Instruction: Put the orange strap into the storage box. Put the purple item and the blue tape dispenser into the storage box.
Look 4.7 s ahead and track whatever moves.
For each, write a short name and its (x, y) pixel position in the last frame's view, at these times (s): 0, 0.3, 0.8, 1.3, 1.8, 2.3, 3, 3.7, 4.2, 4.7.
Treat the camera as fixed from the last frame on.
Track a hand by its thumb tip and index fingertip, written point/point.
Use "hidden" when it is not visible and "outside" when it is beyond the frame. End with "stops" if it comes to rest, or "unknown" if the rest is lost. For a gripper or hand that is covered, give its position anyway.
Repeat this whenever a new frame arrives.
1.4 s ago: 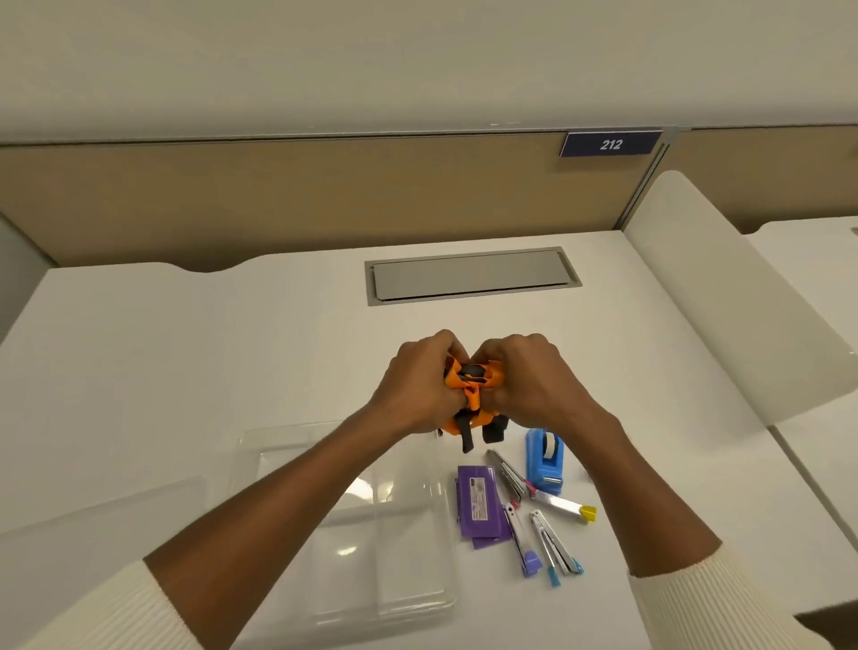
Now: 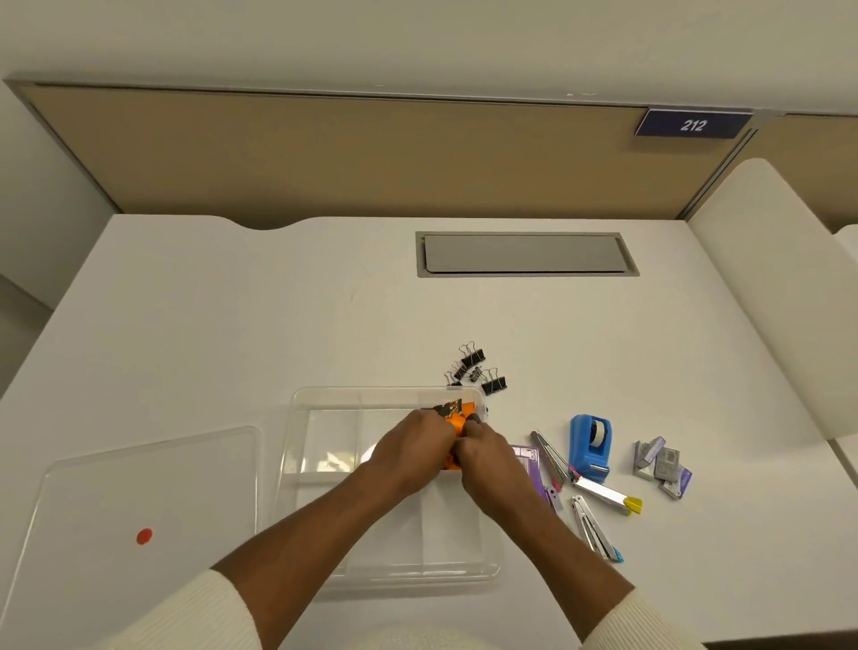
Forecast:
orange lanyard strap: (456, 422) (456, 438) (453, 431) (461, 426) (471, 435) (464, 440) stops
purple card packs: (528, 466) (528, 466) (528, 466) (528, 466) (528, 466) (528, 466) (551, 508) (537, 458) (336, 434) (340, 439)
blue tape dispenser: (590, 445) (590, 445) (590, 445) (590, 445) (590, 445) (590, 445) (591, 435) (613, 416) (441, 415) (389, 418)
left hand: (444, 448)/(443, 446) (433, 428)/(439, 421) (435, 449)/(441, 444) (455, 455)/(450, 447) (442, 454)/(451, 436) (572, 451)/(566, 425) (532, 529)/(539, 456) (530, 506)/(520, 422) (337, 484)/(338, 397) (343, 474)/(335, 411)
right hand: (472, 475)/(458, 466) (480, 445)/(471, 432) (475, 469)/(463, 458) (471, 455)/(465, 450) (549, 476)/(546, 466) (594, 480)/(615, 468) (576, 447)/(614, 425) (598, 422)/(644, 396) (423, 424)/(450, 382) (377, 431)/(399, 391)

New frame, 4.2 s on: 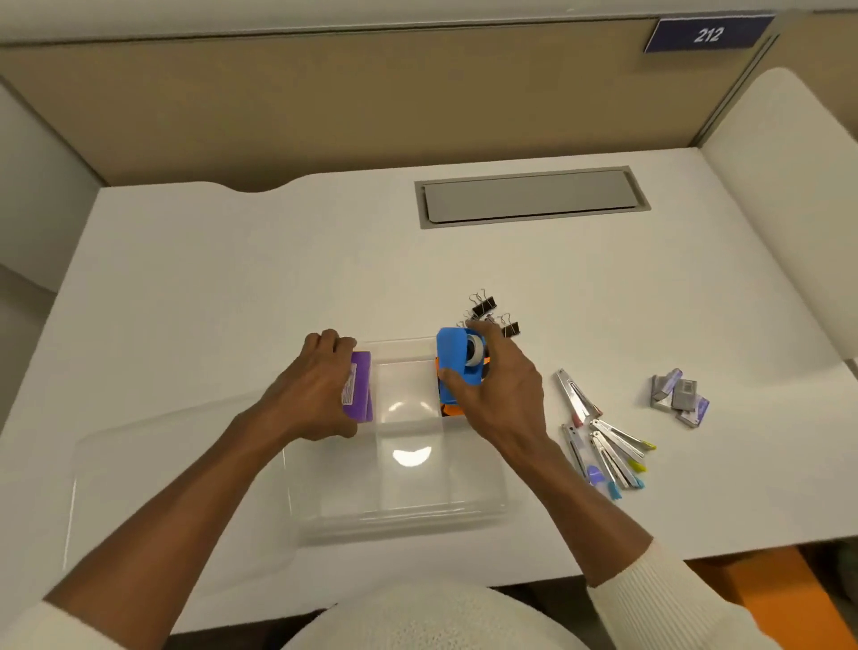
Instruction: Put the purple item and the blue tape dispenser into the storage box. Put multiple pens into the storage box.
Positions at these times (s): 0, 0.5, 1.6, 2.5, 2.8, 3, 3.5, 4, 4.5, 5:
blue tape dispenser: (460, 360) (407, 369) (405, 387) stops
purple and pink staplers: (582, 429) (582, 429) (582, 429) (590, 460) (602, 454) (608, 453) (572, 424) (497, 446) (488, 451) hidden
blue and yellow staplers: (618, 456) (618, 456) hidden (624, 449) (645, 457) (660, 465) (637, 440) (564, 434) (540, 465) (472, 451)
left hand: (363, 433)/(355, 351) (367, 424)/(353, 367) (502, 416)/(492, 383) (560, 446)/(585, 414) (560, 448)/(589, 428) (573, 444)/(593, 429) (577, 445)/(563, 410) (494, 482)/(472, 423) (488, 452)/(462, 430) (325, 415)/(299, 409)
right hand: (443, 369)/(467, 327) (397, 381)/(415, 341) (556, 414)/(571, 390) (603, 474)/(628, 437) (626, 478)/(651, 449) (635, 480)/(664, 458) (613, 449)/(638, 432) (546, 446)/(570, 424) (520, 475)/(548, 455) (452, 468)/(490, 440)

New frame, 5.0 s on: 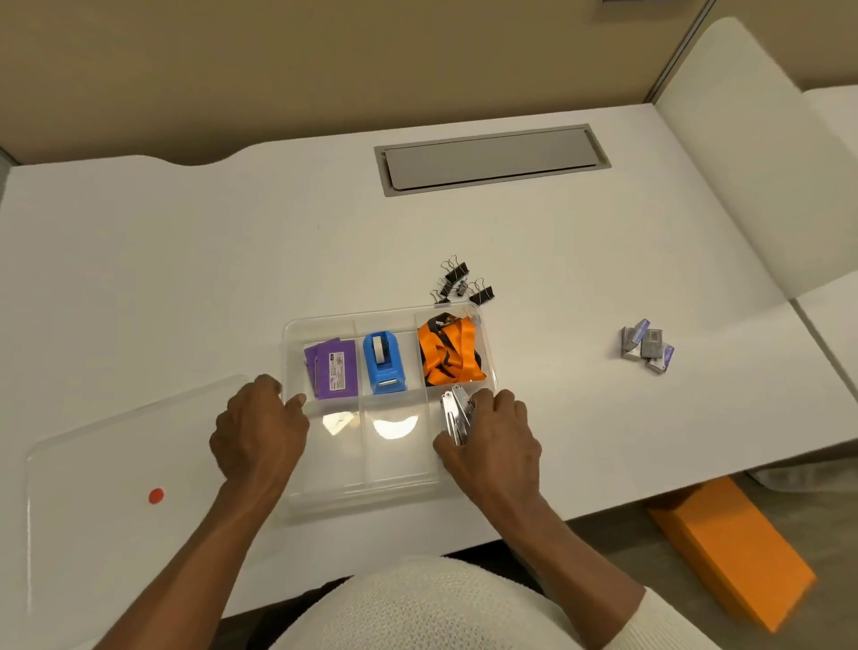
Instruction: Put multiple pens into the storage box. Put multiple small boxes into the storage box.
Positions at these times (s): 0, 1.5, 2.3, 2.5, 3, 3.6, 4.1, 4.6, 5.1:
small staple boxes: (646, 346) (652, 348) (628, 358) (579, 355) (414, 432) (395, 449) (386, 442) (387, 446) (388, 439)
left hand: (302, 396)/(273, 393) (634, 370)/(650, 307) (607, 350)/(612, 333) (572, 362)/(568, 332) (414, 467)/(410, 430) (382, 459)/(365, 434) (366, 440)/(352, 448) stops
right hand: (438, 435)/(473, 404) (645, 371)/(659, 325) (614, 368)/(633, 348) (570, 372)/(587, 346) (410, 431)/(417, 394) (394, 469)/(395, 434) (403, 491)/(404, 453) (398, 468)/(406, 430) (379, 452)/(388, 414)

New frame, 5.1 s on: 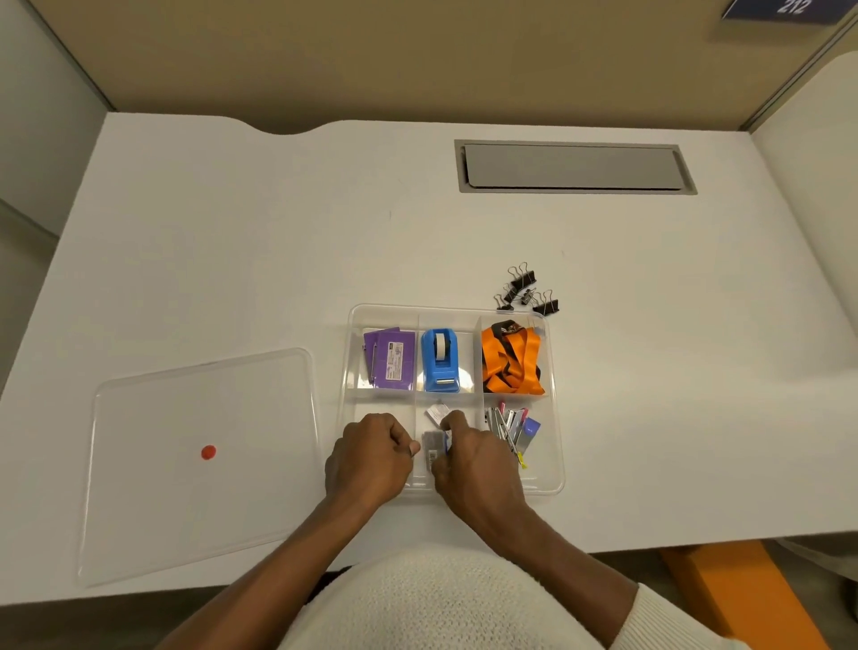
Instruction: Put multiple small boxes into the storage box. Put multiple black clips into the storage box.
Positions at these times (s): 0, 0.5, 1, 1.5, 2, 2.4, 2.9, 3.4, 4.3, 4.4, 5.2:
black binder clips: (517, 285) (517, 285) (517, 285) (517, 285) (517, 285) (519, 285) (505, 298) stops
left hand: (416, 439)/(406, 446) (418, 439)/(403, 449) (419, 439)/(403, 447) (421, 438)/(405, 441) (470, 373)/(445, 359) (518, 283)/(507, 257) (509, 309)/(529, 276) (518, 302)/(523, 294) (514, 309)/(519, 297) stops
right hand: (430, 450)/(442, 413) (470, 501)/(454, 488) (462, 489)/(461, 467) (459, 488)/(458, 466) (566, 323)/(567, 307) (523, 297)/(546, 281) (536, 318)/(541, 295) (524, 335)/(526, 312) (533, 312)/(546, 297) (532, 310)/(547, 295) (533, 303)/(550, 292)

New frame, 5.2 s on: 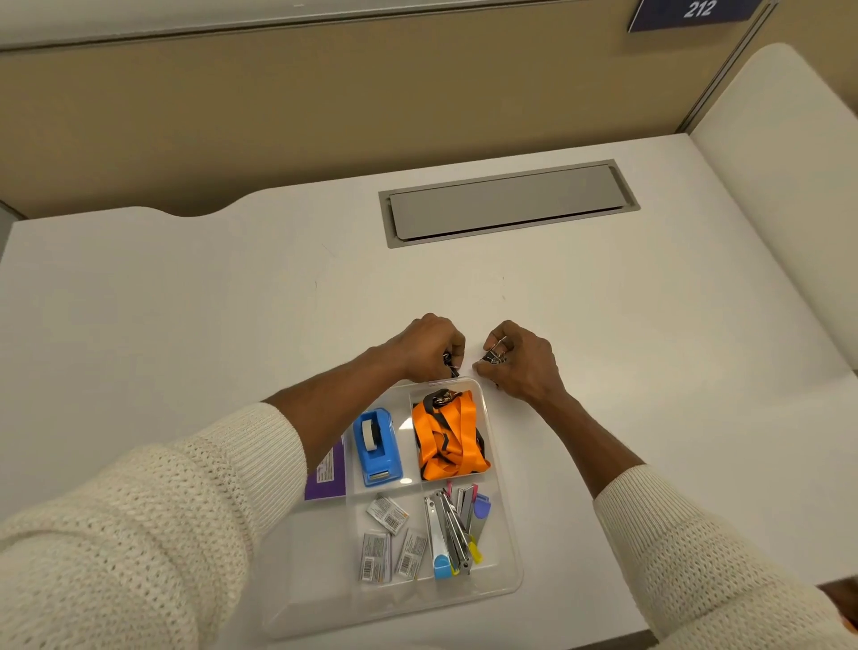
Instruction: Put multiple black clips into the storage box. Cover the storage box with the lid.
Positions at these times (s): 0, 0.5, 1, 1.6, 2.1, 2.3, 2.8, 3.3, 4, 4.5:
black binder clips: (450, 363) (411, 327) (278, 511) (311, 558) (322, 564) (319, 532) stops
black binder clips: (493, 357) (478, 332) (329, 479) (340, 542) (343, 567) (322, 578) (337, 569) stops
clear lid with red dot: (122, 602) (122, 602) (122, 602) (122, 602) (122, 602) (122, 602) (122, 602) (115, 606) (96, 582) (316, 511)
left hand: (451, 371)/(454, 362) (410, 337)/(410, 323) (279, 541)/(275, 523) (306, 585)/(296, 555) (294, 588)/(289, 572) (245, 581)/(235, 579) (51, 608)/(31, 617) (44, 630)/outside (31, 587)/outside (254, 524)/(195, 509)
right hand: (474, 364)/(490, 349) (452, 331)/(472, 316) (297, 515)/(307, 484) (309, 556)/(304, 533) (316, 572)/(308, 558) (287, 587)/(286, 572) (157, 632)/(155, 571) (128, 637)/(179, 525) (84, 584)/(170, 484) (345, 526)/(406, 450)

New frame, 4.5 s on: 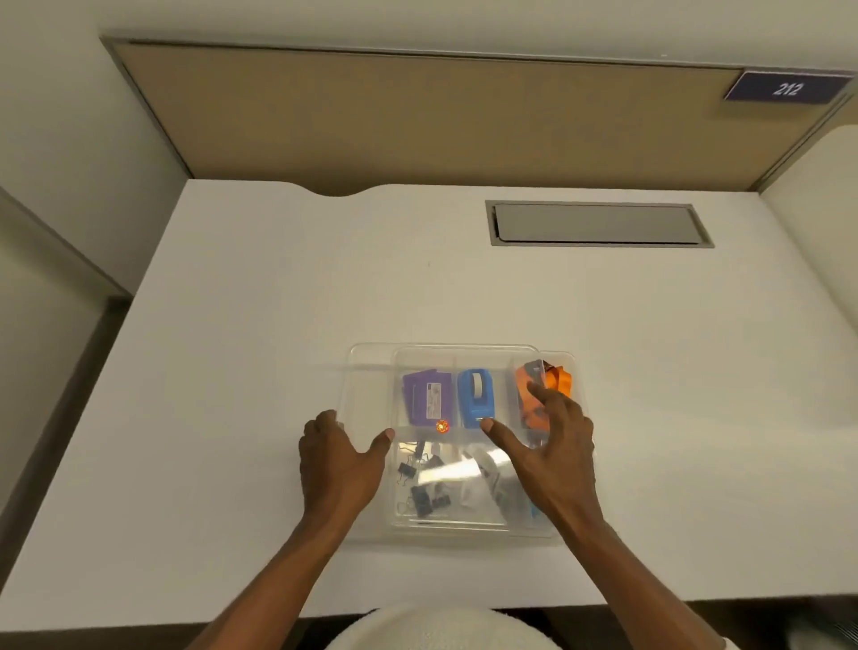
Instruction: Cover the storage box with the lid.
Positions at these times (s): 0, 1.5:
clear lid with red dot: (442, 428) (491, 431)
left hand: (392, 428)/(338, 412) (447, 447)/(405, 390)
right hand: (492, 422)/(533, 382) (524, 444)/(568, 392)

